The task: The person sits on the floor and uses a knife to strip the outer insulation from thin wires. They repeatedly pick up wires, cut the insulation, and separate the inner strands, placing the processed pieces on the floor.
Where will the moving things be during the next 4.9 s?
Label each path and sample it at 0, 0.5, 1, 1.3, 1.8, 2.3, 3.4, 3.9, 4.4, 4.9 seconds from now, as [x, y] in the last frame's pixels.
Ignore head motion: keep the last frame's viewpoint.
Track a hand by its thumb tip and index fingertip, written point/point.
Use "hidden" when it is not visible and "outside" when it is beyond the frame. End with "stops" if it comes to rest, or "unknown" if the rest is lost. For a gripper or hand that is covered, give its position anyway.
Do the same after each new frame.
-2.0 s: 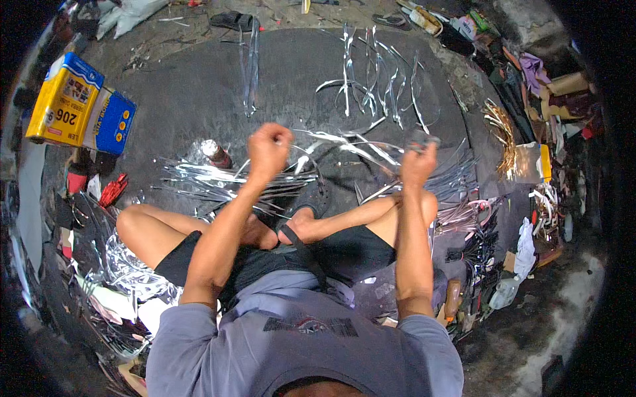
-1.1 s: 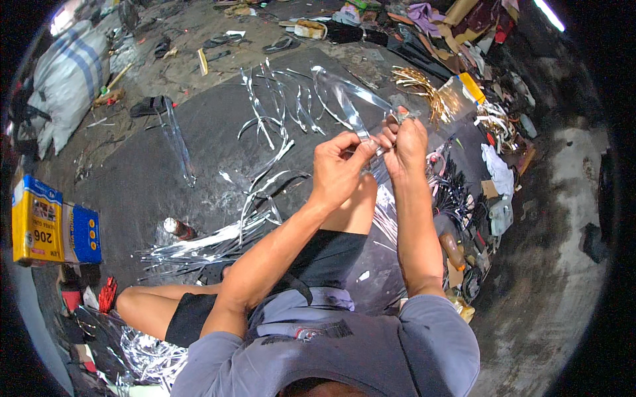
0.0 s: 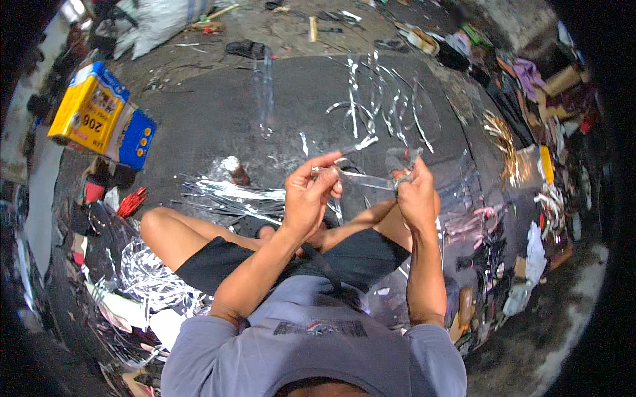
grey cloth-wrapped stripping tool: [401, 161] [311, 177] [301, 197] [284, 206] [282, 235] [316, 267] [461, 248] [414, 201] [316, 178] [276, 210]
thin silver strip: [363, 180] [320, 207] [359, 226] [354, 223] [249, 216] [240, 233] hidden hidden hidden hidden
thin silver strip: hidden hidden hidden hidden hidden hidden [438, 230] [360, 248] [286, 222] [265, 211]
left hand: [335, 173]/[338, 156] [286, 175]/[285, 166] [281, 189]/[280, 183] [271, 192]/[274, 187] [189, 177]/[191, 177] [167, 177]/[165, 183] [319, 216]/[322, 195] [328, 250]/[332, 234] [240, 226]/[239, 215] [258, 205]/[256, 203]
right hand: [396, 171]/[394, 151] [310, 195]/[302, 178] [296, 205]/[295, 196] [291, 204]/[292, 196] [289, 242]/[284, 233] [319, 276]/[317, 267] [460, 248]/[457, 245] [411, 211]/[407, 201] [311, 183]/[307, 163] [273, 219]/[272, 204]

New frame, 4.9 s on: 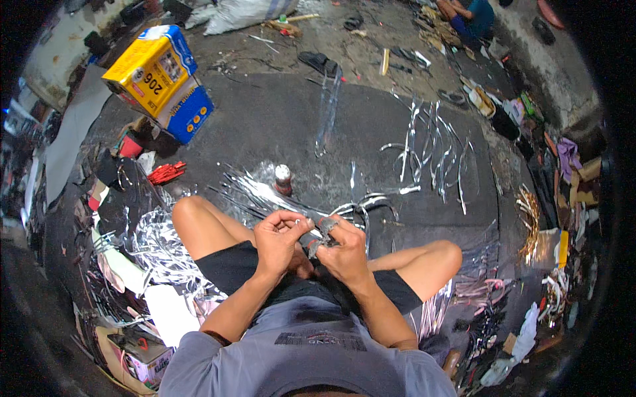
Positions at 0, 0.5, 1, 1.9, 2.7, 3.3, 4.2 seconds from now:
grey cloth-wrapped stripping tool: [322, 233] [317, 241] [297, 240] [382, 243] [393, 200] [453, 188] [410, 196]
thin silver strip: [311, 231] [304, 231] [270, 218] [273, 207] hidden hidden hidden
thin silver strip: [348, 207] [348, 207] [348, 207] [348, 207] [370, 195] [240, 266] [337, 233]
thin silver strip: hidden hidden hidden [371, 200] [376, 205] [200, 251] [267, 294]
left hand: [305, 223]/[304, 220] [298, 231]/[302, 223] [249, 195]/[249, 197] [228, 176]/[218, 175] [371, 204]/[369, 212] [220, 258]/[223, 260] [278, 246]/[284, 241]
right hand: [317, 241]/[320, 227] [319, 252]/[320, 239] [301, 247]/[298, 235] [380, 243]/[381, 239] [393, 201]/[398, 193] [450, 193]/[452, 181] [402, 206]/[404, 188]

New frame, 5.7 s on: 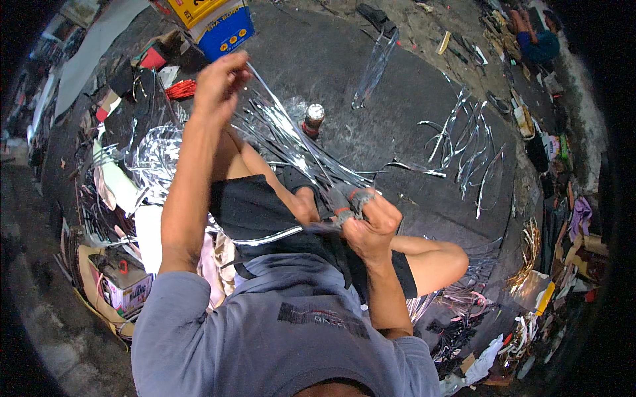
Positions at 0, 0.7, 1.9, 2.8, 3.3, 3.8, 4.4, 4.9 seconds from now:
grey cloth-wrapped stripping tool: [347, 203] [353, 223] [396, 186] [360, 215] [365, 262] [371, 172] [393, 212] [443, 209]
thin silver strip: [293, 129] [290, 148] hidden hidden hidden hidden hidden hidden
thin silver strip: [263, 239] [263, 239] [354, 232] [320, 139] [299, 171] [326, 161] hidden hidden
thin silver strip: [417, 169] [417, 169] [417, 169] [417, 169] [417, 169] [417, 169] [414, 171] [420, 200]
left hand: [243, 55]/[245, 57] [261, 63]/[235, 51] [388, 164]/[386, 156] [282, 67]/[286, 70] [234, 78]/[231, 85] [317, 130]/[312, 121] [386, 176]/[406, 166] [415, 180]/[421, 176]
right hand: [348, 211]/[351, 200] [355, 227]/[360, 225] [392, 196]/[399, 186] [357, 223]/[363, 211] [364, 267]/[368, 261] [366, 172]/[378, 171] [393, 215]/[395, 203] [435, 216]/[446, 203]

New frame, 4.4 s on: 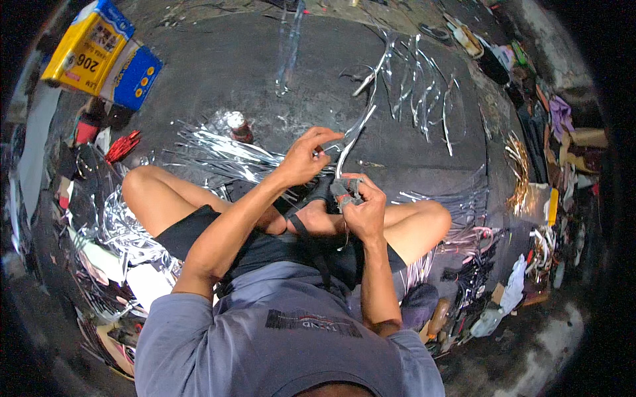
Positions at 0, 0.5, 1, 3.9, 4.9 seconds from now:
grey cloth-wrapped stripping tool: [345, 191] [400, 167] [444, 159] [514, 181] [404, 153]
thin silver strip: [353, 139] [373, 165] [314, 78] [477, 164] [308, 145]
clear plastic film strip: [355, 127] [367, 121] [389, 146] hidden hidden
left hand: [327, 156]/[343, 137] [358, 149]/[362, 142] [273, 75]/[274, 75] [462, 35]/[458, 32] [227, 148]/[229, 146]
right hand: [346, 194]/[344, 181] [394, 177]/[402, 159] [445, 171]/[447, 151] [506, 193]/[513, 166] [400, 156]/[409, 142]

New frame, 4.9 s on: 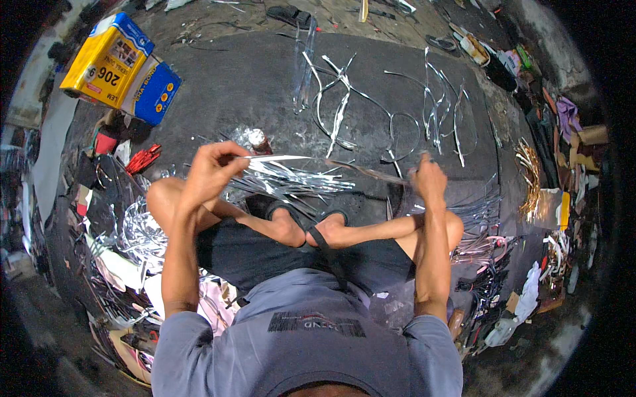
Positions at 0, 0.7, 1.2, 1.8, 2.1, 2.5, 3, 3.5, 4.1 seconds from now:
grey cloth-wrapped stripping tool: [417, 167] [321, 169] [284, 197] [349, 227] [391, 200] [387, 175] [386, 172] [418, 185] [299, 196]
thin silver strip: [326, 161] [314, 161] [269, 165] [259, 185] [258, 177] hidden hidden hidden hidden
thin silver strip: [399, 139] [399, 139] [399, 139] [399, 139] [399, 139] [397, 142] [368, 167] [385, 170] [278, 194]
left hand: [251, 164]/[252, 162] [297, 158]/[295, 148] [242, 168]/[243, 162] [164, 133]/[165, 136] [179, 151]/[170, 154] [234, 164]/[228, 150] [355, 174]/[358, 155] [368, 172]/[371, 151] [274, 195]/[278, 185]
right hand: [413, 170]/[422, 155] [317, 178]/[318, 163] [293, 211]/[292, 192] [354, 233]/[351, 226] [390, 206]/[392, 200] [382, 178]/[391, 171] [385, 173]/[379, 169] [414, 191]/[407, 185] [298, 218]/[294, 187]

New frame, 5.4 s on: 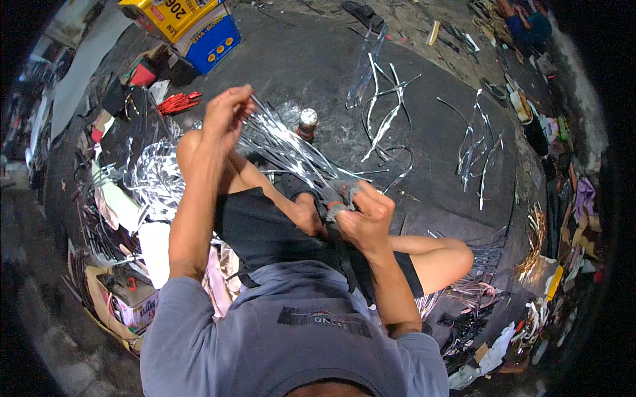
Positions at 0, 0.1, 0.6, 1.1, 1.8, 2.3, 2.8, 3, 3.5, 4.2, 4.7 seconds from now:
grey cloth-wrapped stripping tool: [341, 198] [346, 212] [354, 253] [415, 159] [413, 166] [445, 188] [391, 191] [369, 180] [354, 191] [345, 208] [364, 246]
thin silver strip: [290, 147] [289, 145] [290, 186] [306, 155] hidden hidden hidden hidden hidden hidden hidden
thin silver strip: [386, 124] [386, 124] [386, 124] [386, 124] [403, 144] [408, 172] [363, 170] [362, 170] [346, 174] [301, 146] [303, 175]
left hand: [247, 90]/[248, 93] [236, 82]/[236, 87] [228, 112]/[225, 116] [252, 101]/[237, 94] [409, 145]/[392, 135] [411, 141]/[397, 157] [363, 159]/[361, 151] [360, 163]/[358, 148] [339, 166]/[341, 161] [264, 94]/[267, 96] [239, 92]/[233, 94]
right hand: [342, 208]/[343, 197] [346, 221]/[347, 212] [355, 262]/[355, 246] [407, 164]/[420, 156] [414, 161]/[413, 159] [437, 190]/[446, 181] [384, 192]/[390, 177] [363, 187]/[368, 174] [353, 194]/[360, 183] [344, 218]/[352, 205] [365, 252]/[365, 243]

